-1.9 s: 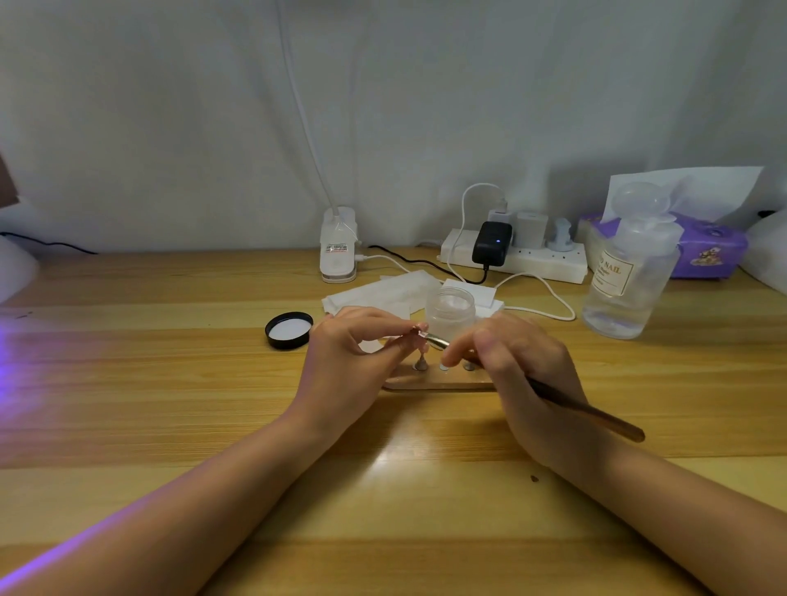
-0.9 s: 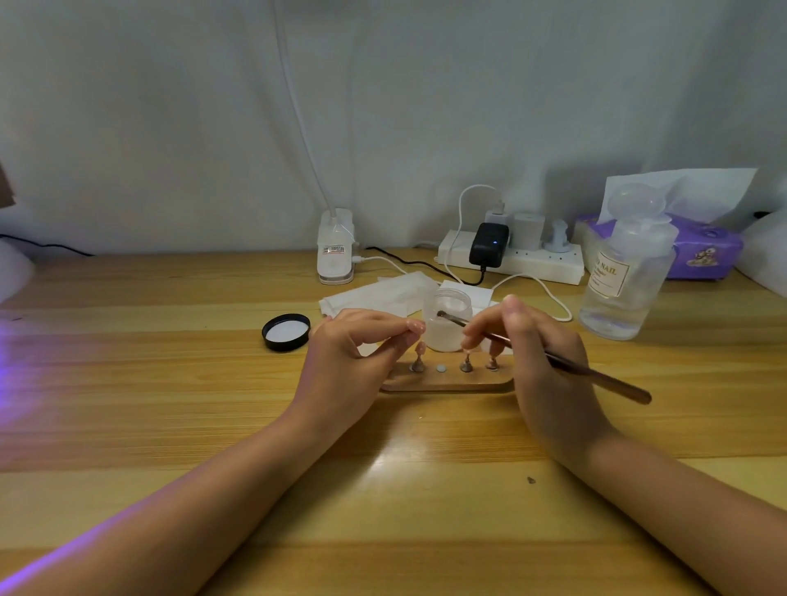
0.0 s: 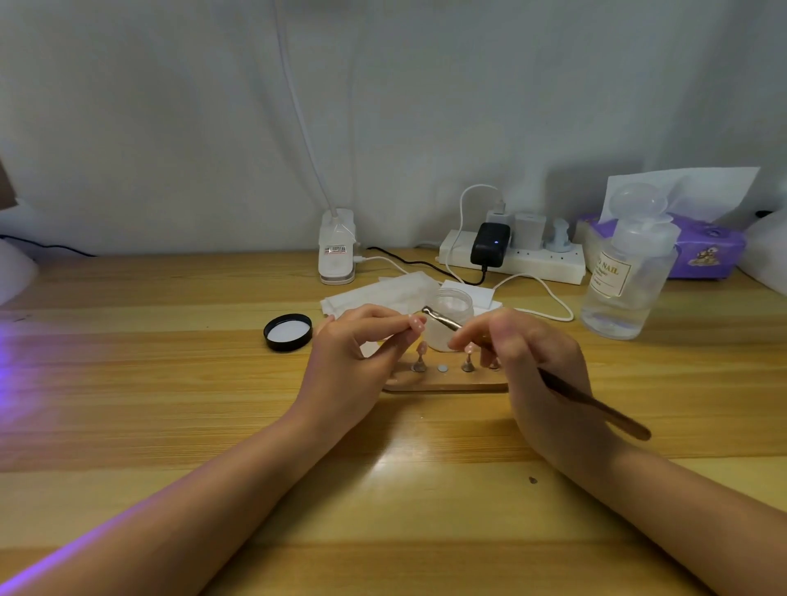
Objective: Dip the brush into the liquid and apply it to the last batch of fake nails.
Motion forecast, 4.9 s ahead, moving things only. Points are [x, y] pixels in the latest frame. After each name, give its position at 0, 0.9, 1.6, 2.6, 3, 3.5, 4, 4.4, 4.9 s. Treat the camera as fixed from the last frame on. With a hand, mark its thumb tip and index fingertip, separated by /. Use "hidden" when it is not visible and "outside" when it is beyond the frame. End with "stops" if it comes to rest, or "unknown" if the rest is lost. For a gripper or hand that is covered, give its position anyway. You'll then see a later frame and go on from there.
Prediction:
brown-handled nail brush: [539, 374] [533, 367] [537, 373] [543, 375] [547, 375] [540, 375] [529, 369] [542, 355] [517, 358]
pink fake nail on metal holder: [411, 326] [412, 331] [412, 330] [410, 330] [410, 328] [413, 330] [414, 334] [415, 329] [429, 333]
left hand: [419, 328]/[438, 310] [417, 336]/[428, 306] [422, 329]/[436, 314] [418, 330]/[433, 315] [418, 327]/[433, 314] [419, 334]/[427, 318] [418, 335]/[427, 323] [428, 332]/[434, 310] [440, 340]/[449, 323]
right hand: [492, 313]/[450, 341] [489, 315]/[446, 339] [491, 314]/[448, 343] [489, 315]/[456, 357] [495, 314]/[458, 360] [486, 316]/[451, 348] [479, 316]/[445, 346] [476, 308]/[466, 313] [432, 343]/[441, 311]

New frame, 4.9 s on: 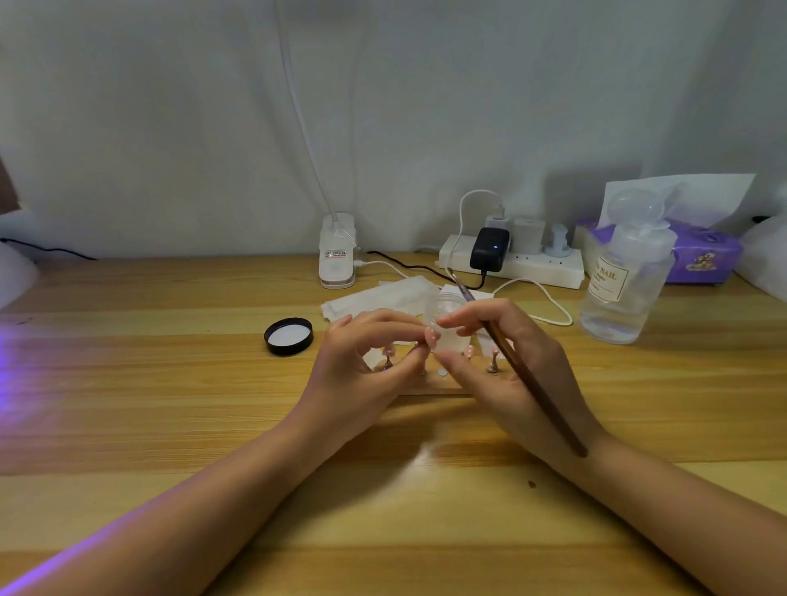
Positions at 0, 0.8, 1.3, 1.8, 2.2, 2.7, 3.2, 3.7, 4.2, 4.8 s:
brown-handled nail brush: [516, 362] [511, 365] [496, 366] [557, 242] [467, 260] [529, 249] [579, 249] [535, 377] [522, 374] [540, 377]
pink fake nail on metal holder: [429, 338] [449, 348] [442, 362] stops
pink fake nail on metal holder: [422, 370] [422, 370] [422, 370] [422, 370] [415, 358] [409, 333] stops
left hand: [439, 345]/[449, 328] [443, 361]/[431, 301] [431, 365]/[430, 314] [431, 367]/[431, 324] [433, 360]/[435, 323] [421, 344]/[426, 323] stops
right hand: [432, 348]/[441, 315] [443, 338]/[453, 325] [435, 351]/[443, 332] [486, 224]/[473, 254] [414, 278]/[451, 282] [479, 232]/[493, 258] [529, 211]/[521, 239] [490, 307]/[454, 346] [479, 313]/[448, 350] [489, 310]/[455, 350]

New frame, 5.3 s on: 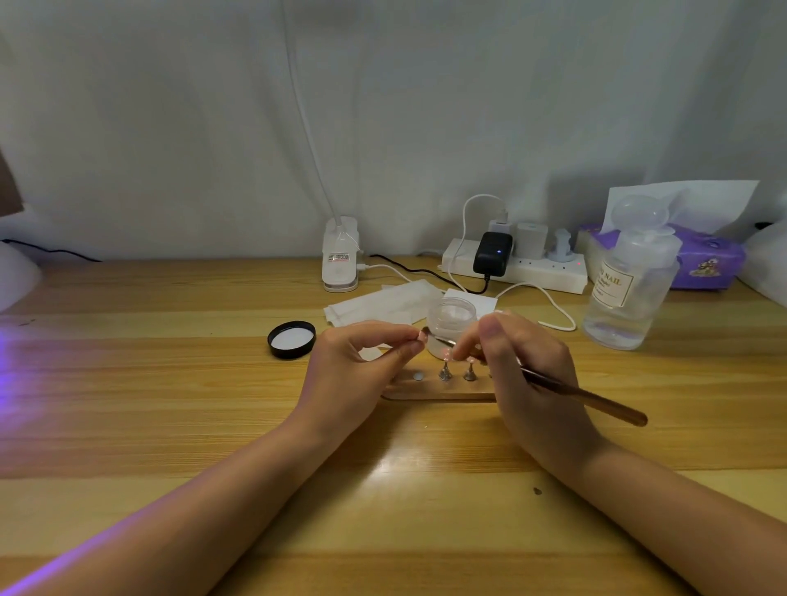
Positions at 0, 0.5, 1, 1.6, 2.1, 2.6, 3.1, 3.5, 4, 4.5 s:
brown-handled nail brush: [535, 377] [535, 364] [528, 377] [524, 378] [511, 376] [523, 378] [540, 380] [537, 380] stops
pink fake nail on metal holder: [416, 339] [411, 326] [411, 322] [412, 330] stops
left hand: [423, 344]/[431, 325] [422, 338]/[426, 311] [413, 330]/[425, 306] [411, 334]/[430, 315] [412, 333]/[429, 318] stops
right hand: [486, 317]/[452, 355] [478, 307]/[473, 307] [480, 313]/[448, 331] [489, 314]/[443, 341] [470, 319]/[435, 339] [482, 316]/[444, 350] [497, 318]/[459, 365] [491, 317]/[452, 359] [502, 313]/[458, 352] [495, 313]/[452, 343]

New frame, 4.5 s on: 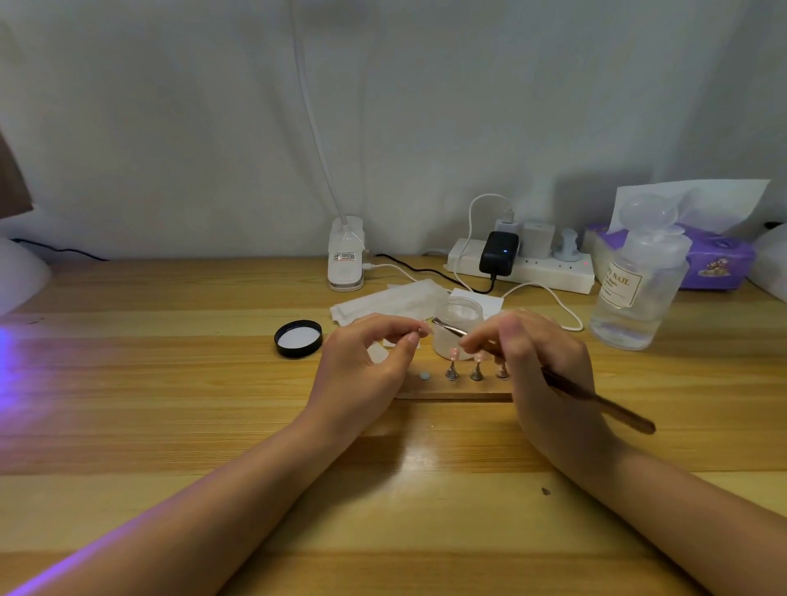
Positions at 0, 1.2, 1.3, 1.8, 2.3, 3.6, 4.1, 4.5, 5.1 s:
brown-handled nail brush: [545, 375] [552, 360] [552, 368] [549, 373] [543, 385] [544, 374] [538, 379] [541, 378] [540, 372]
left hand: [421, 333]/[441, 322] [425, 339]/[434, 320] [426, 340]/[434, 321] [424, 340]/[433, 318] [423, 338]/[434, 320] [425, 337]/[434, 315] stops
right hand: [504, 313]/[460, 343] [516, 299]/[473, 338] [515, 305]/[471, 340] [510, 310]/[463, 345] [500, 317]/[457, 349] [503, 309]/[462, 339] [494, 313]/[453, 347] [496, 314]/[455, 347] [501, 311]/[459, 345]

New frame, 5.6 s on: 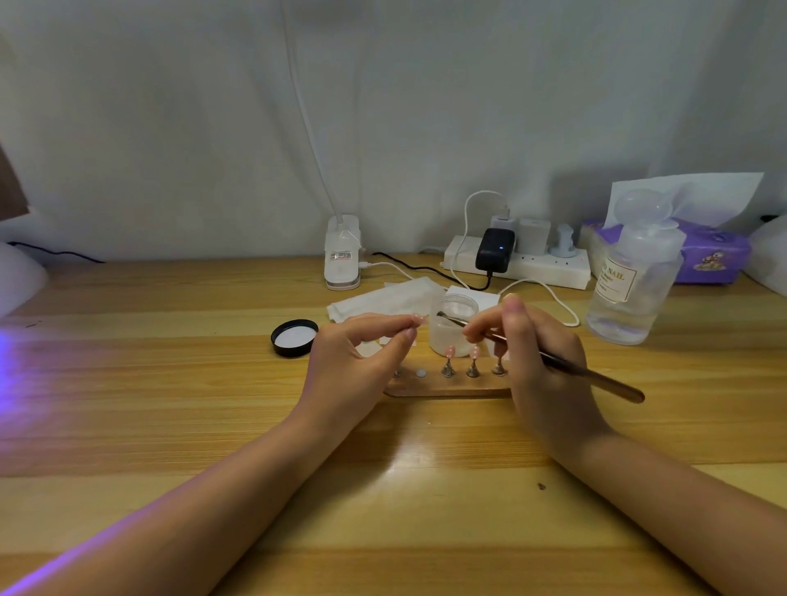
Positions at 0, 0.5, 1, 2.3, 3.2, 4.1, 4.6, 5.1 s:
brown-handled nail brush: [541, 356] [543, 372] [553, 365] [562, 347] [577, 326] [486, 262] [555, 257] [546, 363]
pink fake nail on metal holder: [412, 323] [413, 328] [412, 325] [421, 363] stops
pink fake nail on metal holder: [397, 370] [397, 370] [397, 370] [397, 370] [399, 338] [403, 336] [409, 336] [412, 337]
left hand: [417, 330]/[427, 308] [415, 327]/[433, 316] [417, 327]/[434, 315] [431, 366]/[425, 304] [416, 344]/[418, 336] [419, 343]/[426, 327] [420, 346]/[427, 325] [415, 346]/[426, 316]
right hand: [506, 295]/[468, 329] [505, 310]/[461, 347] [515, 304]/[468, 348] [530, 292]/[483, 323] [518, 274]/[501, 290] [437, 267]/[466, 283] [505, 238]/[526, 264] [499, 303]/[465, 322]

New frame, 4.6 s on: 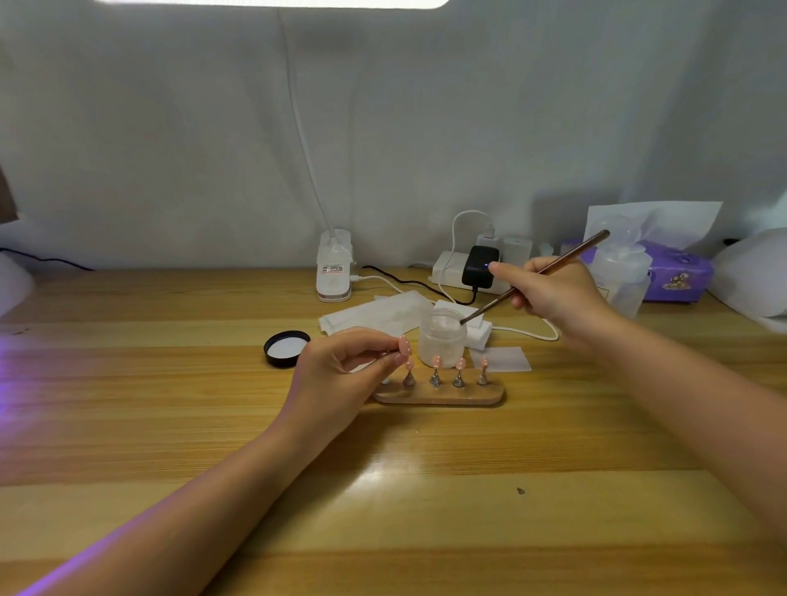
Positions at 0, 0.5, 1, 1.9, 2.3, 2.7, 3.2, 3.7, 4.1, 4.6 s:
brown-handled nail brush: [535, 276] [524, 376] [511, 400] [514, 397] [514, 393] [510, 392] [500, 384] [517, 408] stops
right hand: [489, 258]/[508, 282] [482, 320]/[451, 336] [467, 340]/[429, 368] [468, 340]/[435, 374] [467, 338]/[432, 372] [465, 337]/[430, 365] [449, 344]/[441, 338] [470, 345]/[436, 385] [465, 350]/[432, 393] [468, 347]/[434, 387]

